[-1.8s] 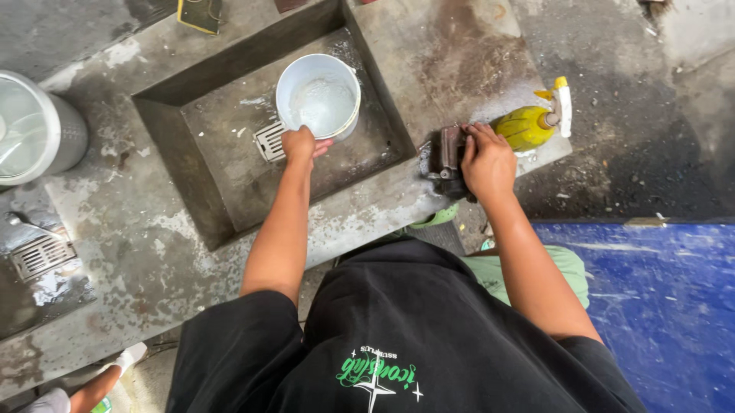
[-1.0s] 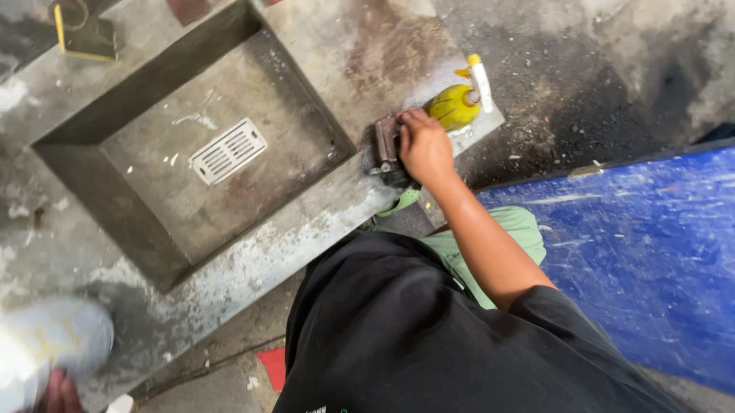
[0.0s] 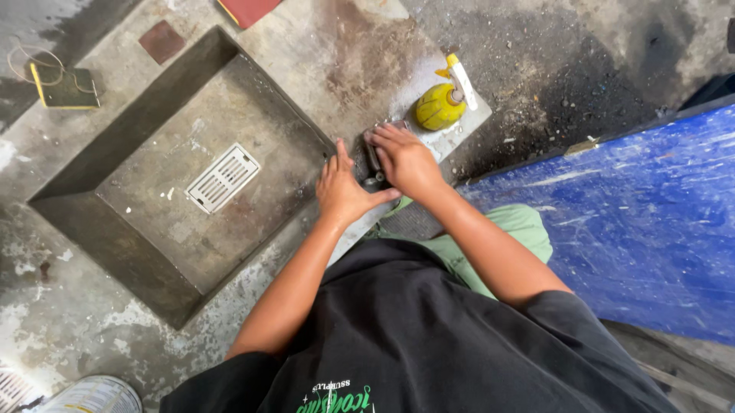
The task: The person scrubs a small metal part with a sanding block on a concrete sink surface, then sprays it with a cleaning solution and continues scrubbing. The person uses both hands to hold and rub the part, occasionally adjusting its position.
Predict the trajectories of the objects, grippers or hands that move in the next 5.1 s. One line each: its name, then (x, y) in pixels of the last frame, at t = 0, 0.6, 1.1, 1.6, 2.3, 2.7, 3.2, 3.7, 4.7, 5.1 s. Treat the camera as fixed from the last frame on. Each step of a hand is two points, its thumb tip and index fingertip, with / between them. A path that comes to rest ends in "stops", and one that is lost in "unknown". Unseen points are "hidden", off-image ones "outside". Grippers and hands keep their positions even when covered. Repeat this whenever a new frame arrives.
left hand: (396, 192)/(333, 137) (403, 185)/(353, 132) (405, 187)/(354, 129) (401, 181)/(354, 130) (405, 183)/(355, 131) (404, 178)/(356, 126) (407, 184)/(354, 128) stops
right hand: (383, 147)/(376, 132) (382, 142)/(382, 128) (383, 142)/(382, 130) (381, 143)/(384, 128) (385, 141)/(384, 128) (376, 146)/(376, 132) (382, 138)/(377, 127) (388, 139)/(388, 126) (383, 147)/(380, 129) (389, 139)/(390, 124)

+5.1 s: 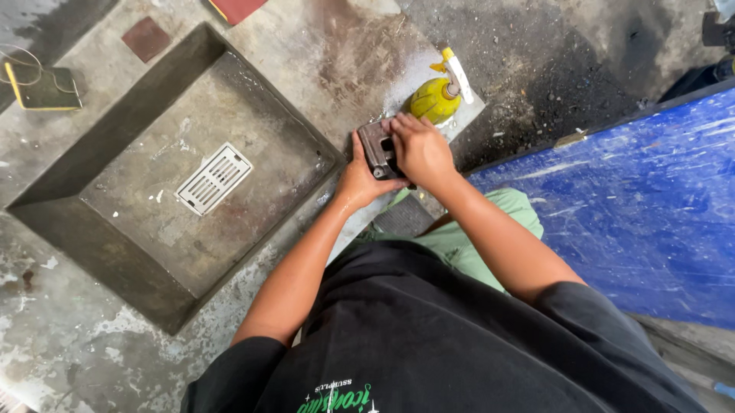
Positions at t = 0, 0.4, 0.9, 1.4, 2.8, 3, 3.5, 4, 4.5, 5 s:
metal brake caliper: (380, 151) (375, 149) (376, 144) (378, 138) hidden (381, 144) (374, 148) (376, 148) (378, 147) (381, 134)
left hand: (401, 183)/(347, 130) (401, 185)/(347, 130) (402, 178)/(352, 123) (398, 175)/(349, 123) (407, 173)/(353, 117) (406, 179)/(349, 124) (402, 179)/(347, 126) (409, 179)/(355, 117) (407, 180)/(348, 124) (385, 157)/(350, 125)
right hand: (384, 137)/(383, 121) (380, 137)/(379, 125) (375, 137)/(374, 123) (374, 146)/(371, 133) (378, 135)/(375, 125) (383, 134)/(380, 124) (378, 133)/(379, 123) (374, 134)/(371, 126) (380, 130)/(377, 123) (372, 161)/(367, 144)

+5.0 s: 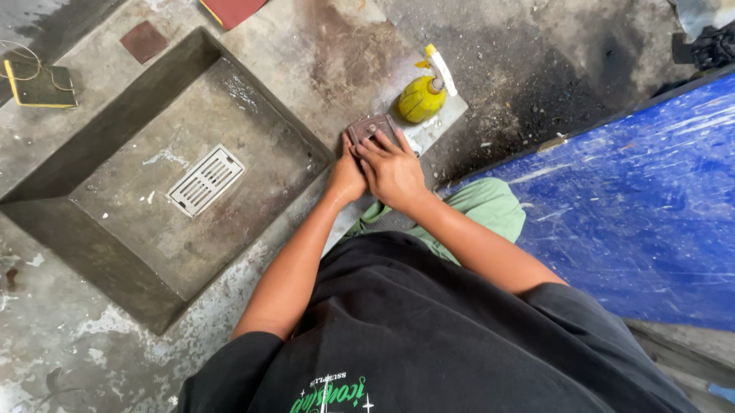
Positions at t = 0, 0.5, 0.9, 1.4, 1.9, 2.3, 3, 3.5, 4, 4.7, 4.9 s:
metal brake caliper: (370, 135) (366, 135) (372, 134) (372, 134) (370, 138) (364, 152) (377, 144) (377, 147) stops
left hand: (373, 157)/(340, 127) (380, 158)/(342, 124) (380, 157)/(344, 124) (377, 156)/(346, 128) (383, 169)/(364, 135) (385, 176)/(344, 136) (372, 163)/(346, 139) (378, 172)/(345, 151) (384, 181)/(346, 153) (382, 173)/(340, 146) (379, 174)/(336, 149)
right hand: (361, 159)/(356, 143) (358, 157)/(352, 141) (357, 154)/(352, 138) (357, 155)/(351, 138) (344, 143)/(346, 126) (358, 131)/(358, 121) (364, 165)/(361, 147) (366, 166)/(363, 151) (365, 170)/(361, 153) stops

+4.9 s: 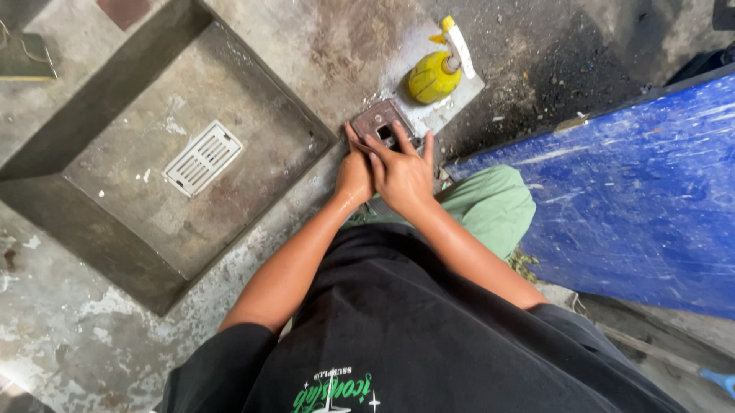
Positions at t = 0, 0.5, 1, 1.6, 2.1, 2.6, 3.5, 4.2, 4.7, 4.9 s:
left hand: (385, 154)/(340, 125) (388, 155)/(349, 119) (390, 152)/(355, 107) (390, 151)/(347, 114) (390, 152)/(345, 116) (404, 172)/(338, 126) stops
right hand: (371, 156)/(365, 138) (366, 143)/(361, 127) (362, 138)/(357, 121) (361, 137)/(354, 119) (369, 139)/(362, 118) (412, 151)/(404, 126) (391, 131)/(386, 111) (392, 128)/(386, 112) (383, 119)/(378, 102) (405, 150)/(398, 128)

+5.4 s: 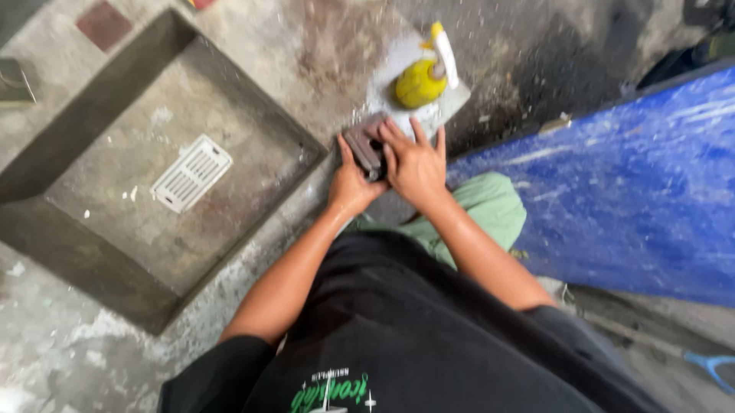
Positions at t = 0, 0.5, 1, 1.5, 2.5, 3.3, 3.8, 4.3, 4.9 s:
metal brake caliper: (369, 147) (375, 140) (361, 118) stops
small brown sandpaper piece: (378, 133) (383, 164) (418, 150) (424, 123) (412, 127) (421, 111) (413, 130) stops
yellow spray bottle: (423, 79) (423, 79) (423, 79) (432, 55) (311, 207) (310, 204) (298, 195) (295, 199) (288, 194)
left hand: (390, 181)/(331, 138) (393, 174)/(336, 119) (340, 129)/(301, 68) (458, 71)/(413, 6) (324, 194)/(328, 176) (326, 188)/(328, 179) (319, 173)/(319, 166) (320, 170)/(319, 164) (319, 157)/(319, 151)
right hand: (384, 146)/(380, 125) (402, 179)/(392, 160) (431, 149)/(420, 141) (416, 127)/(436, 102) (408, 128)/(431, 103) (406, 117)/(431, 92) (443, 76)/(478, 56) (449, 72)/(478, 55) (447, 71)/(475, 55)

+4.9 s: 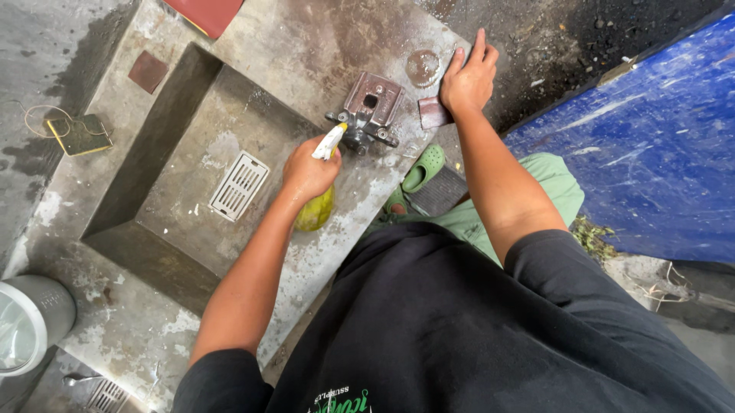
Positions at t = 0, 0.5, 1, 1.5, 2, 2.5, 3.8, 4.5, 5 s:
yellow spray bottle: (316, 195) (316, 186) (311, 192) (316, 198) (316, 197) (314, 193) (308, 172) (306, 147) (305, 141)
left hand: (336, 155)/(336, 150) (338, 149)/(341, 147) (330, 152)/(330, 153) (334, 161)/(337, 156) (335, 159)/(337, 155) (332, 158)/(335, 155) (336, 128)/(329, 129) (336, 110)/(331, 107) (334, 108)/(335, 102)
right hand: (458, 41)/(487, 16) (457, 41)/(487, 15) (458, 41)/(474, 35) (464, 33)/(471, 41) (462, 36)/(469, 45) stops

